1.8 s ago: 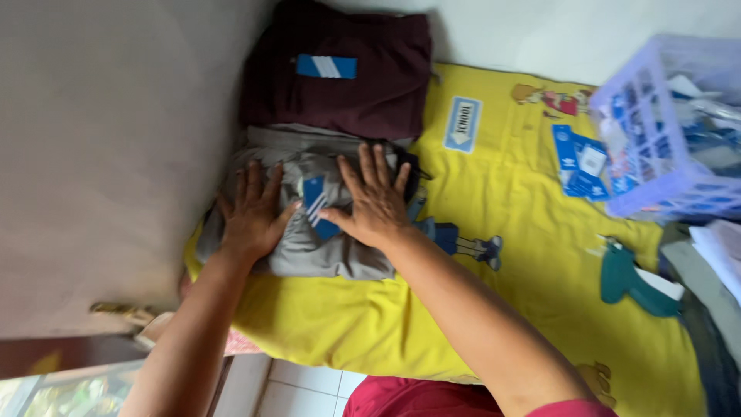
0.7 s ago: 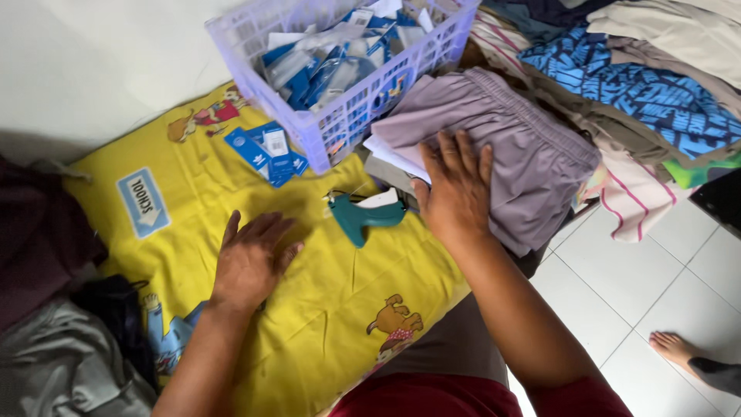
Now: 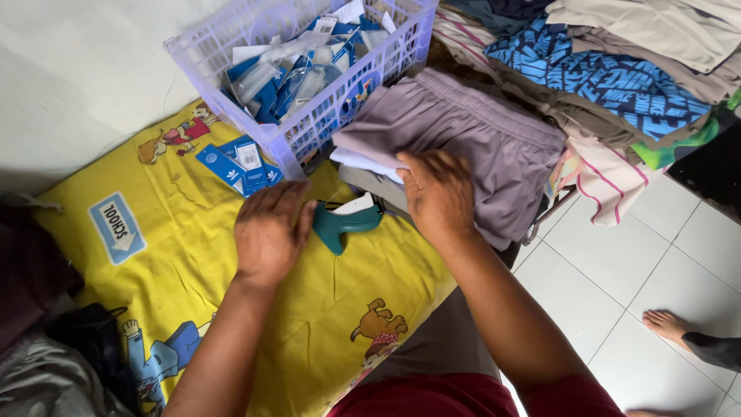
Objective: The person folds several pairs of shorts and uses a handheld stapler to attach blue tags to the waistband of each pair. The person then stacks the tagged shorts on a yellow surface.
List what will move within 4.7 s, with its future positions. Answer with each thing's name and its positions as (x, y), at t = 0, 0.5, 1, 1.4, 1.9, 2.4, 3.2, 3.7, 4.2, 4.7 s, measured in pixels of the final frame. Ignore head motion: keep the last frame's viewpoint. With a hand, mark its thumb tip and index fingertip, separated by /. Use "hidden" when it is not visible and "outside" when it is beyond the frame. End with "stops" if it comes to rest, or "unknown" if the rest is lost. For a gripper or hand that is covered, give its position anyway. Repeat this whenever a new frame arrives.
mauve shorts: (463, 145) (458, 154) (422, 157) (370, 199) (378, 206) (378, 201) (198, 292) (208, 281) (207, 286) (203, 287)
left hand: (314, 201)/(308, 182) (376, 177)/(375, 143) (325, 184)/(305, 177) (238, 180)/(292, 176) (287, 236)/(297, 210) (296, 243)/(310, 217) (130, 351)/(120, 326) (160, 303)/(149, 293) (168, 308)/(167, 308) (171, 302)/(169, 298)
right hand: (398, 170)/(399, 154) (405, 177)/(405, 161) (398, 187)/(400, 167) (351, 241)/(338, 218) (371, 268)/(377, 196) (406, 191)/(394, 161) (198, 267)/(180, 237) (208, 281)/(186, 242) (184, 286)/(188, 278) (179, 283)/(183, 279)

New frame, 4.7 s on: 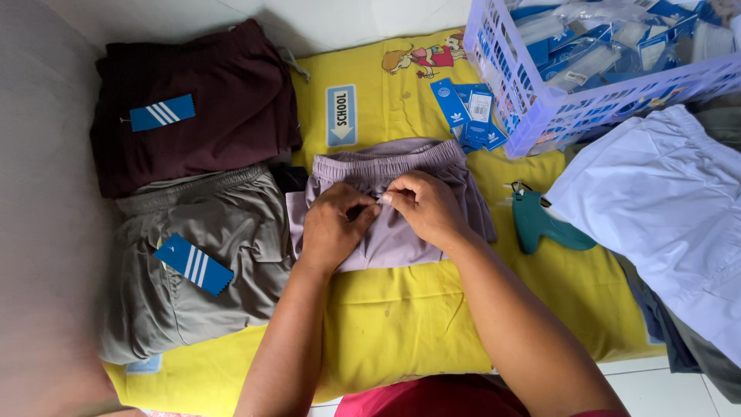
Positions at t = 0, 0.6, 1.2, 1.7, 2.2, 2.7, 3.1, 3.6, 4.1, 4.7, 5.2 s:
blue logo hang tag: (450, 107) (450, 107) (450, 107) (450, 107) (450, 107) (450, 107) (450, 107) (450, 107) (450, 107) (454, 102) (387, 197)
left hand: (376, 208)/(375, 203) (366, 208)/(367, 195) (364, 208)/(361, 191) (371, 219)/(360, 186) (364, 210)/(365, 185) (375, 220)/(367, 191) (367, 204)/(363, 184) (370, 214)/(364, 188) (366, 207)/(362, 185) (368, 209)/(360, 182) (360, 204)/(353, 178)
right hand: (386, 195)/(388, 193) (388, 205)/(386, 196) (390, 207)/(387, 199) (389, 210)/(386, 197) (391, 202)/(387, 190) (384, 198)/(386, 186) (386, 193)/(383, 180) (376, 215)/(378, 187) (414, 158)/(411, 152) (460, 115)/(473, 91) (402, 197)/(397, 196)

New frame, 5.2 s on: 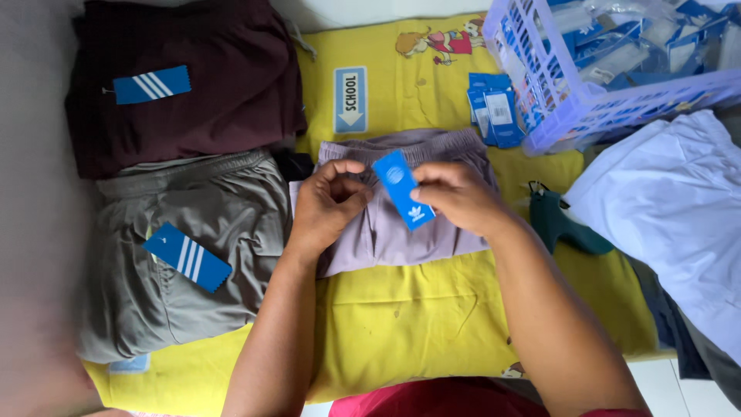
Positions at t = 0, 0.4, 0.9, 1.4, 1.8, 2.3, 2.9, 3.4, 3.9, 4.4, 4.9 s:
teal tagging gun: (556, 222) (556, 222) (556, 222) (556, 222) (556, 222) (551, 218) (546, 213) (415, 228) (410, 226) (406, 226) (403, 226)
blue logo hang tag: (403, 190) (404, 210) (401, 211) (396, 208) (394, 205) (403, 209) (405, 211) (387, 199) stops
left hand: (370, 196)/(364, 167) (369, 199)/(358, 161) (372, 203)/(357, 161) (367, 196)/(356, 158) (373, 209)/(356, 161) (368, 203)/(355, 153) (371, 203)/(351, 153) (371, 205)/(350, 150) (373, 204)/(350, 147) (373, 206)/(350, 146) (370, 208)/(347, 138)
right hand: (419, 191)/(413, 189) (419, 212)/(412, 216) (390, 203)/(395, 208) (381, 195)/(390, 203) (379, 197)/(390, 205) (514, 198)/(503, 168) (550, 238)/(565, 199) (430, 235)/(413, 205) (432, 230)/(417, 211) (426, 225)/(414, 208) (425, 217)/(407, 207)

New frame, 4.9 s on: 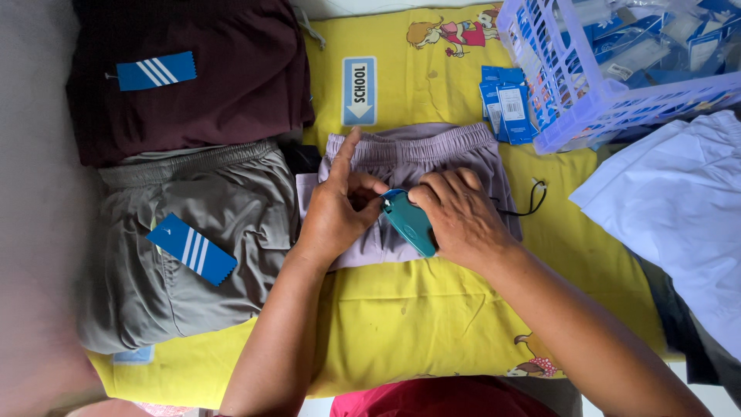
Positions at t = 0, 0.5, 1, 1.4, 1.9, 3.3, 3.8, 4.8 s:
teal tagging gun: (411, 222) (411, 221) (414, 220) (415, 220) (417, 221) (423, 226) (427, 230) (430, 232)
blue logo hang tag: (394, 193) hidden hidden hidden hidden (395, 198) (399, 208) (400, 213)
left hand: (377, 203)/(356, 130) (368, 210)/(349, 133) (371, 215)/(349, 135) (372, 218)/(347, 139) (378, 226)/(350, 135) (389, 201)/(355, 142) (391, 213)/(356, 139) (394, 223)/(368, 139)
right hand: (434, 213)/(416, 203) (422, 208)/(416, 200) (415, 211)/(414, 197) (418, 211)/(414, 197) (421, 221)/(417, 197) (414, 225)/(418, 203) (410, 238)/(417, 206) (412, 245)/(419, 212)

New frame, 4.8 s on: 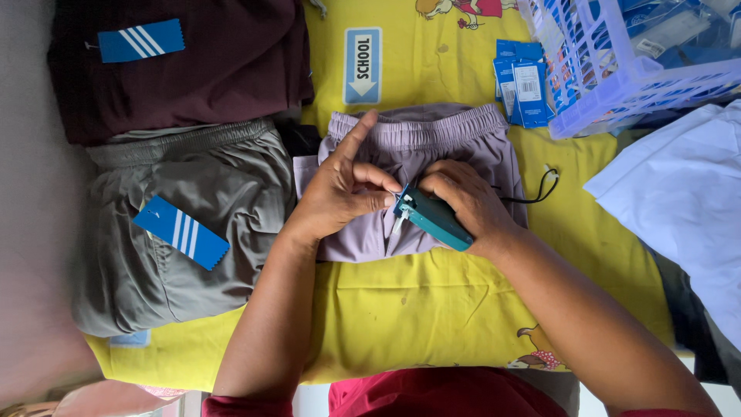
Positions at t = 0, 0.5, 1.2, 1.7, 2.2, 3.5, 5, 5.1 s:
teal tagging gun: (435, 219) (436, 221) (436, 219) (438, 224) (437, 225) (544, 151) (564, 168) (564, 168)
blue logo hang tag: (404, 197) (404, 199) (405, 195) (407, 199) (407, 201) (421, 189) stops
left hand: (397, 207)/(372, 116) (396, 211)/(377, 119) (396, 215)/(377, 122) (400, 221)/(389, 128) (401, 225)/(388, 127) (390, 198)/(383, 136) (329, 163)/(347, 141) (324, 166)/(353, 140)
right hand: (416, 232)/(424, 197) (416, 227)/(425, 199) (414, 217)/(425, 196) (414, 221)/(431, 203) (414, 221)/(430, 205) (560, 170)/(565, 132) (468, 145)/(486, 124) (469, 142)/(487, 118)

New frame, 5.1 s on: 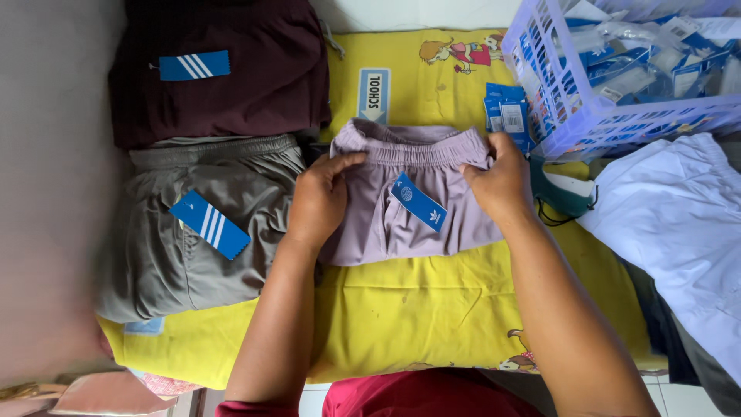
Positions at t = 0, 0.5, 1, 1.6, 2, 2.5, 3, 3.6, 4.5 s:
mauve shorts: (410, 197) (336, 196) (224, 201) (212, 215) (231, 209) stops
white shorts: (677, 222) (677, 222) (677, 222) (677, 222) (677, 222) (677, 222) (677, 222) outside outside
blue logo hang tag: (418, 202) (337, 212) (196, 215) (190, 220) stops
left hand: (340, 177)/(366, 156) (233, 176)/(261, 152) (107, 187)/(136, 162) (165, 202)/(153, 170) (143, 194)/(146, 182) (372, 200)/(376, 172) (484, 213)/(500, 185) (600, 246)/(649, 218) (631, 205)/(675, 202)
right hand: (463, 165)/(478, 146) (400, 163)/(414, 132) (267, 177)/(282, 135) (217, 225)/(218, 164) (291, 201)/(285, 156) (428, 187)/(437, 150) (530, 205)/(555, 173) (668, 256)/(691, 230) outside

